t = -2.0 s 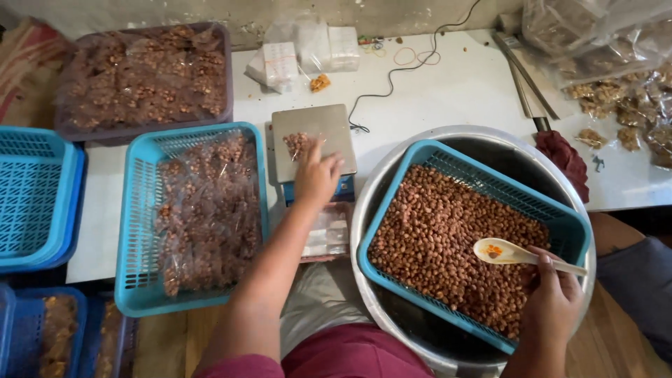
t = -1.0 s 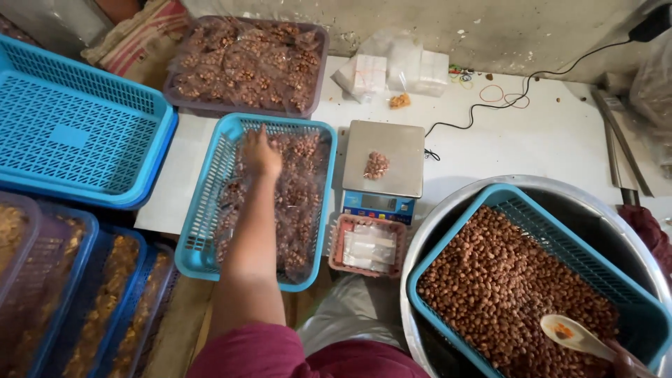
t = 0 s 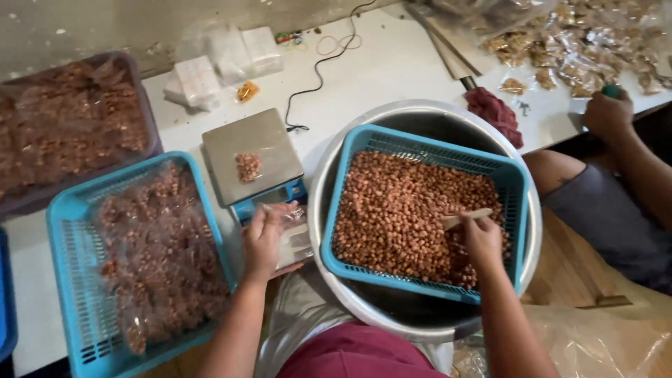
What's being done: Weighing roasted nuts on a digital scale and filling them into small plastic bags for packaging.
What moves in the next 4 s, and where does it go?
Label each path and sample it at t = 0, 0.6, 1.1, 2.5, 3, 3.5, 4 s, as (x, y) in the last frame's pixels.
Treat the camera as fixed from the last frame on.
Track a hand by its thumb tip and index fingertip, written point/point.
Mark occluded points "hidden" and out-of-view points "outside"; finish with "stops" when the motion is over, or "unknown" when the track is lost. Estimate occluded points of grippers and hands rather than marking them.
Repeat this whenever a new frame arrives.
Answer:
cream plastic spoon with orange motif: (458, 219) (443, 201) (480, 204) (452, 213) (452, 207) (457, 215) (452, 219)
small clear bag of nuts: (249, 167) (249, 167) (249, 167) (393, 242) (391, 234) (322, 200) (249, 164)
small clear bag of nuts: (288, 217) (387, 229) (373, 211) (246, 144) (246, 144) (246, 144) (333, 193)
left hand: (283, 213)/(290, 216) (399, 241)/(394, 227) (373, 202)/(384, 195) (397, 260)/(402, 221) (395, 249)/(401, 221) (272, 173)/(259, 148) (317, 176)/(328, 176)
right hand: (464, 216)/(460, 222) (463, 197)/(453, 194) (498, 213)/(488, 205) (479, 205)/(467, 202) (479, 198)/(467, 198) (473, 214)/(469, 212) (473, 213)/(464, 215)

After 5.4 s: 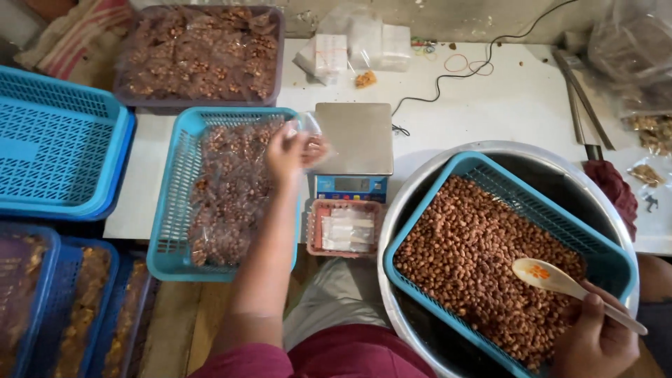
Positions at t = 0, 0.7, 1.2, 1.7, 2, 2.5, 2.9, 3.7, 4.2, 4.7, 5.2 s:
cream plastic spoon with orange motif: (565, 285) (534, 283) (524, 265) (518, 259) (509, 260) (504, 248) (564, 246) (522, 253) (517, 254) (520, 243) (521, 239)
small clear bag of nuts: hidden hidden (355, 225) (429, 239) (438, 246) (461, 260) (472, 250) (342, 140) stops
small clear bag of nuts: hidden hidden hidden hidden hidden hidden hidden hidden hidden (446, 243) (460, 252)
left hand: (302, 134)/(297, 123) (356, 235)/(360, 220) (355, 216)/(352, 215) (429, 231)/(440, 241) (447, 260)/(438, 252) (464, 288)/(466, 265) (477, 249)/(493, 239) (354, 245)/(348, 229) (347, 192)/(354, 192) (446, 254)/(445, 243) (465, 268)/(461, 246)
right hand: (595, 293)/(585, 283) (548, 294)/(547, 288) (551, 265)/(538, 265) (541, 259)/(531, 256) (535, 258)/(525, 255) (523, 253)/(511, 250) (575, 254)/(566, 252) (541, 251)/(528, 251) (534, 252)/(524, 248) (546, 244)/(534, 239) (547, 241)/(532, 242)

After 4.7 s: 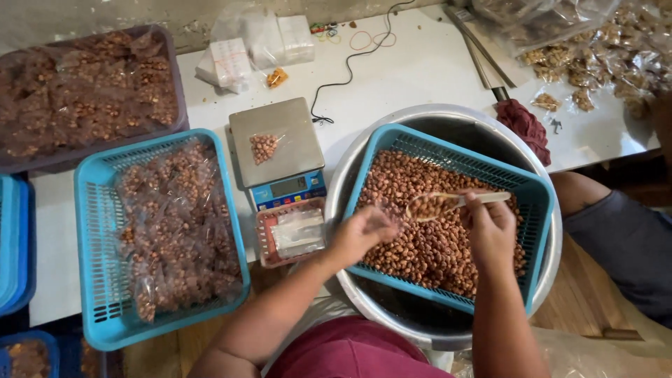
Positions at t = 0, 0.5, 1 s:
cream plastic spoon with orange motif: (449, 202) (446, 199) (481, 201)
small clear bag of nuts: (386, 222) (403, 225) hidden
left hand: (389, 232)/(386, 221) (410, 239)/(404, 219) (306, 167)/(307, 164)
right hand: (471, 195)/(460, 193) (467, 194)/(456, 199) (507, 195)/(494, 194)

